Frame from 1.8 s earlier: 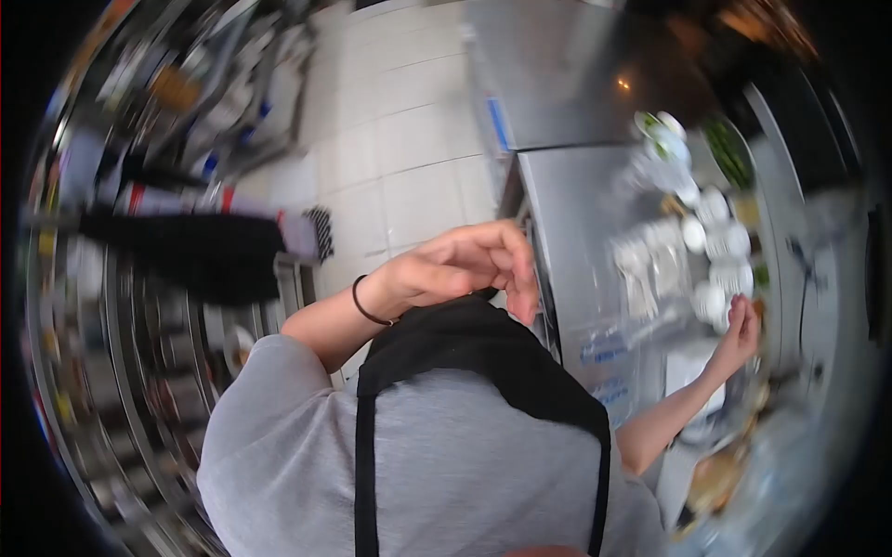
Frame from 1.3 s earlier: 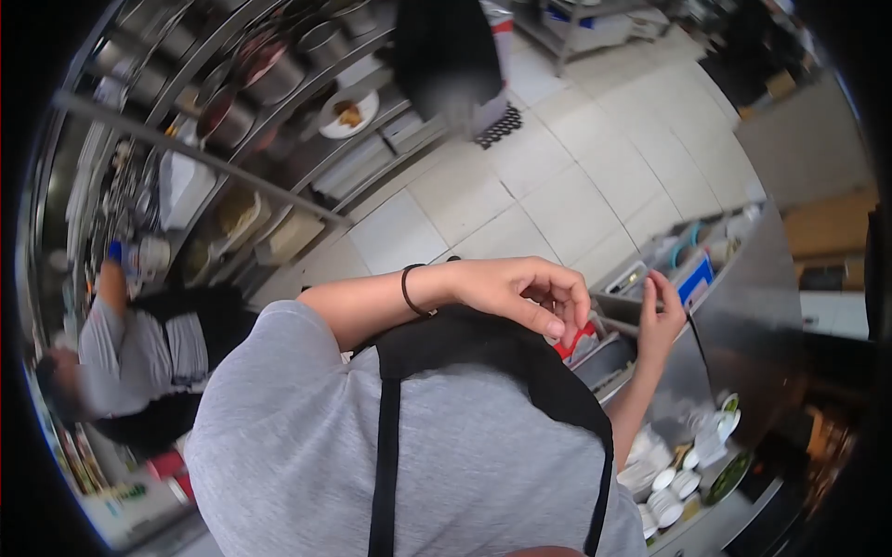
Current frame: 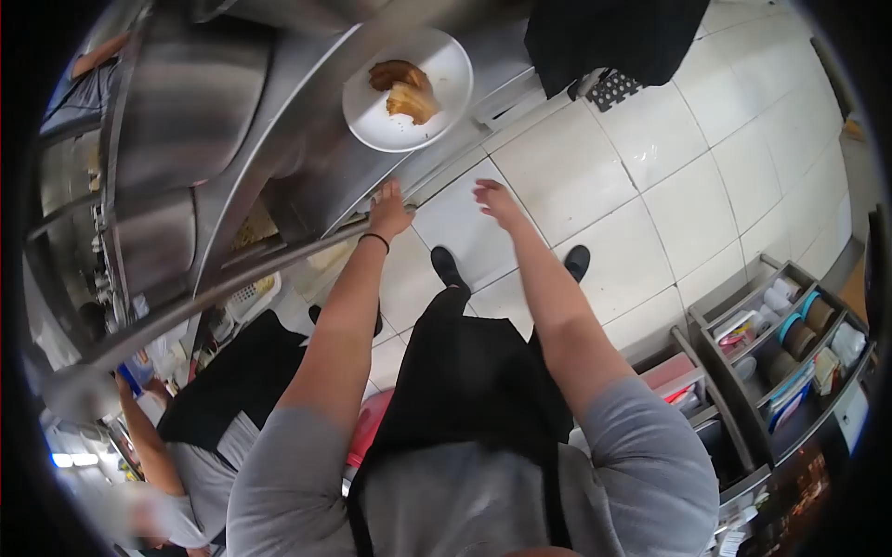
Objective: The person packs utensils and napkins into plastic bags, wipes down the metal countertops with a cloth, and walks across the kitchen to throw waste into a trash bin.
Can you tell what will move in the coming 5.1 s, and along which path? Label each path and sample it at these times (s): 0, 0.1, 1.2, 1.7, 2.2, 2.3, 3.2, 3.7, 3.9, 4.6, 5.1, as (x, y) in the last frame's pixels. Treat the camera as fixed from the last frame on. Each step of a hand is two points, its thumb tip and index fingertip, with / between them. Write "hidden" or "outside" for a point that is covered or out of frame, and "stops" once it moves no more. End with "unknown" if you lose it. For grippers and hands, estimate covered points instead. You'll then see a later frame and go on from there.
translucent plastic storage bin: (429, 178) (420, 183) (455, 212) (454, 211) (452, 207) stops
thick bundle of napkin packs in blue-printed plastic: hidden hidden (460, 205) (465, 207) (461, 203) (460, 202) (415, 339) (345, 525) outside outside outside
left hand: (408, 208)/(391, 175) (399, 205)/(389, 177) (394, 206)/(390, 178) (397, 209)/(391, 181) (397, 208)/(392, 181) (397, 209)/(392, 181) (361, 360)/(386, 307) (236, 448)/(308, 394) (224, 555)/(300, 540) outside outside
right hand: (480, 193)/(476, 180) (445, 161)/(448, 151) (471, 205)/(471, 207) (459, 234)/(462, 232) (484, 196)/(489, 201) (477, 193)/(486, 195) (421, 384)/(475, 341) outside/(464, 528) outside outside outside

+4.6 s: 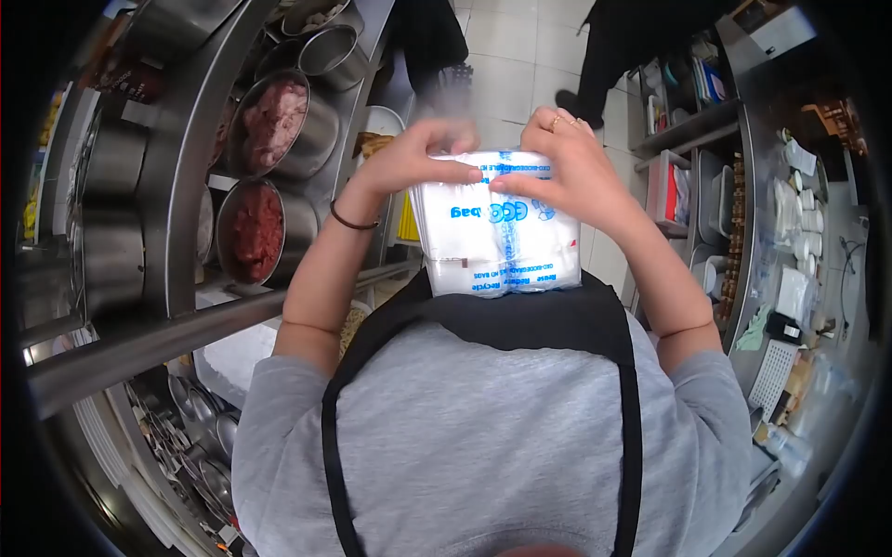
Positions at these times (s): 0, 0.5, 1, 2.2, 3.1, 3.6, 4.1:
thick bundle of napkin packs in blue-printed plastic: (499, 223) (445, 228) (461, 229) (444, 204) (385, 227) hidden hidden
single napkin pack in blue-printed plastic bag: hidden (525, 197) (507, 160) (556, 154) (488, 121) (512, 129) (466, 131)
left hand: (475, 177)/(452, 156) (451, 195)/(411, 162) (453, 197)/(458, 147) (429, 219)/(419, 215) (366, 238)/(365, 224) (358, 212)/(356, 192) (346, 218)/(344, 202)
right hand: (514, 179)/(537, 156) (550, 180)/(553, 179) (531, 115)/(532, 108) (575, 142)/(589, 147) (505, 103)/(506, 95) (525, 116)/(527, 108) (483, 120)/(482, 108)

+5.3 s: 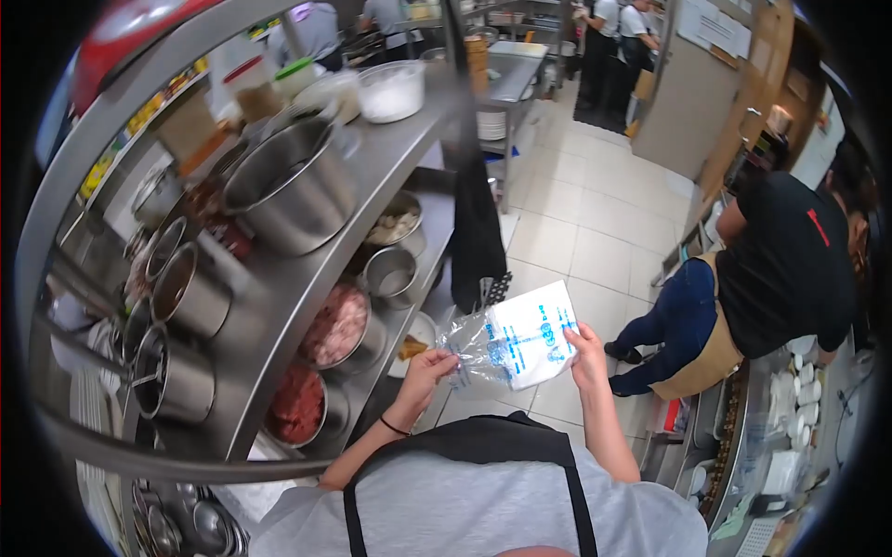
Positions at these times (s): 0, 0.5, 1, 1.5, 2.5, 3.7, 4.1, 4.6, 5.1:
single napkin pack in blue-printed plastic bag: (527, 336) (629, 337) (701, 359) (719, 382) (730, 496) outside stops
empty clear plastic bag with blue print: hidden hidden (562, 553) (562, 553) (562, 553) (562, 553) (562, 553) (558, 541) outside
left hand: (453, 357)/(456, 356) (586, 296)/(588, 297) (678, 303)/(680, 316) (714, 358)/(714, 367) (748, 484)/(744, 484) outside outside outside outside
right hand: (567, 331)/(566, 321) (657, 359)/(654, 353) (718, 392)/(718, 388) (732, 414)/(730, 416) (666, 497)/(662, 495) outside (541, 555)/(540, 554) (560, 531)/(557, 532) outside

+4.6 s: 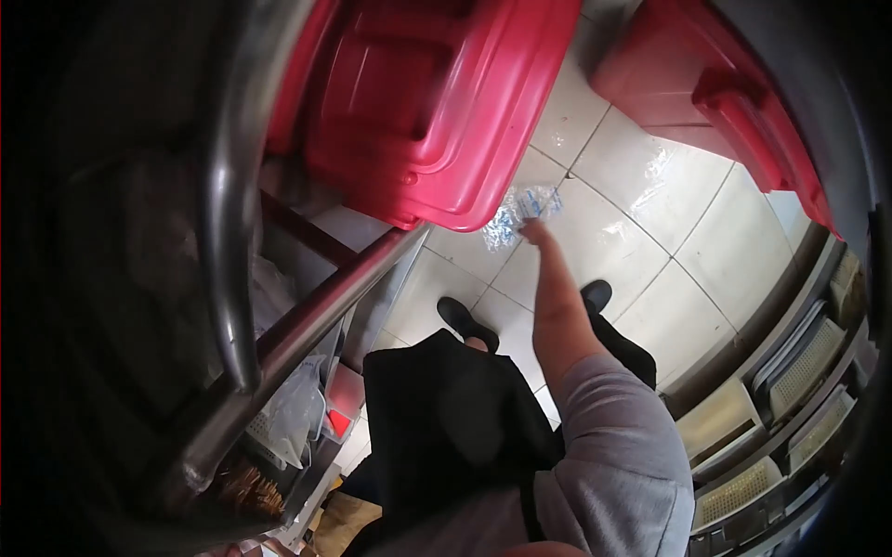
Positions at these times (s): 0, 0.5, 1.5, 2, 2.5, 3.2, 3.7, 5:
empty clear plastic bag with blue print: (520, 216) (656, 359) hidden hidden hidden hidden hidden hidden
left hand: (225, 539)/(228, 543) outside unknown
right hand: (513, 230)/(517, 220) (665, 338)/(674, 336) unknown

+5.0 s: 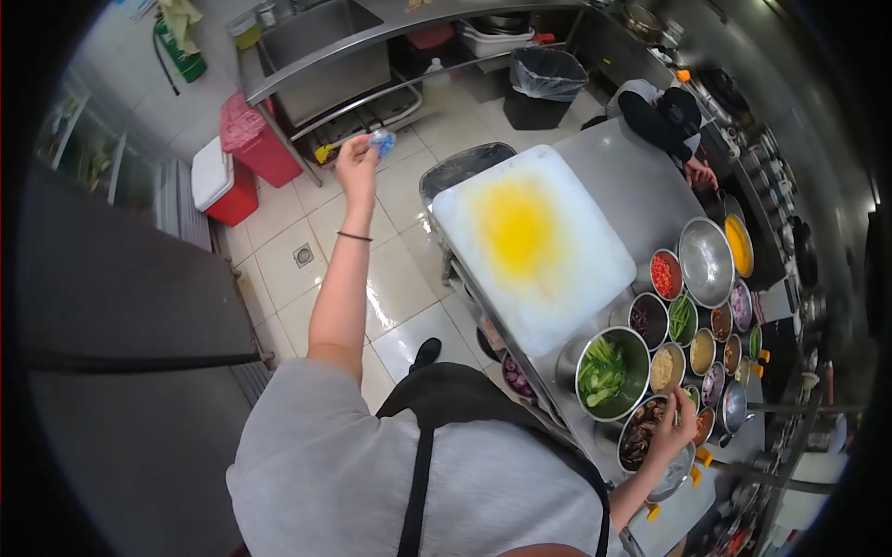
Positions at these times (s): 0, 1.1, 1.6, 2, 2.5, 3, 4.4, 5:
left hand: (377, 148)/(373, 139) outside outside outside outside outside outside outside
right hand: (674, 397)/(678, 389) outside outside outside outside outside outside outside

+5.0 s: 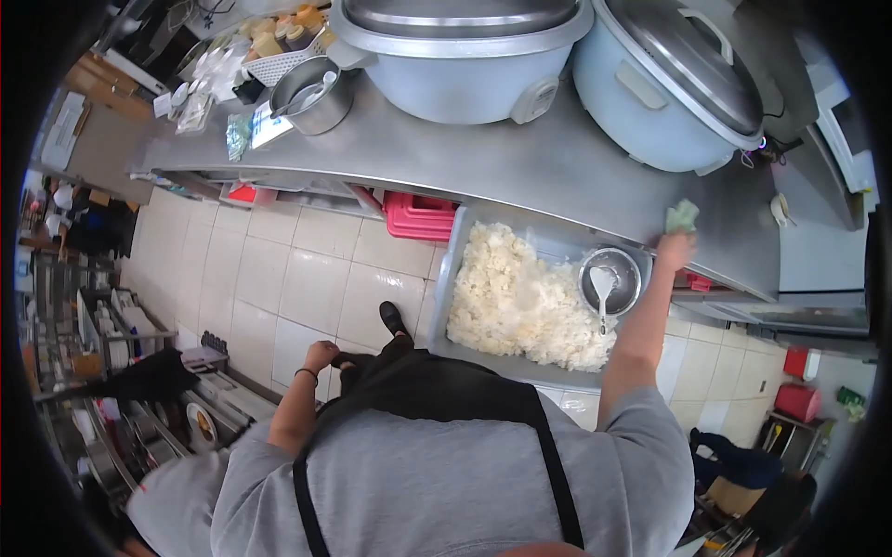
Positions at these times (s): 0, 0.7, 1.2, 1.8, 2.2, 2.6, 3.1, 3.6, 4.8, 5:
small folded green cloth: (682, 219) (530, 182) (333, 137) (555, 133) (548, 142) (548, 142) hidden hidden hidden hidden
larger crumpled green cloth: (238, 135) (238, 135) (238, 135) (238, 135) (238, 135) (234, 137) (206, 140) (165, 163) (153, 132) (145, 158)
left hand: (337, 349)/(336, 349) (266, 277)/(267, 280) (273, 299)/(273, 296) (280, 281)/(281, 282) (263, 311)/(264, 313) (233, 338)/(235, 341) (217, 321)/(219, 324) (178, 278)/(181, 282) (146, 244)/(148, 247) (144, 244)/(146, 248)
right hand: (668, 230)/(676, 223) (526, 210)/(530, 202) (332, 165)/(330, 153) (520, 148)/(527, 132) (262, 186)/(268, 185) (220, 132)/(221, 126) (198, 133)/(199, 131) (154, 147)/(154, 146) (144, 143)/(144, 134) (138, 153)/(137, 150)

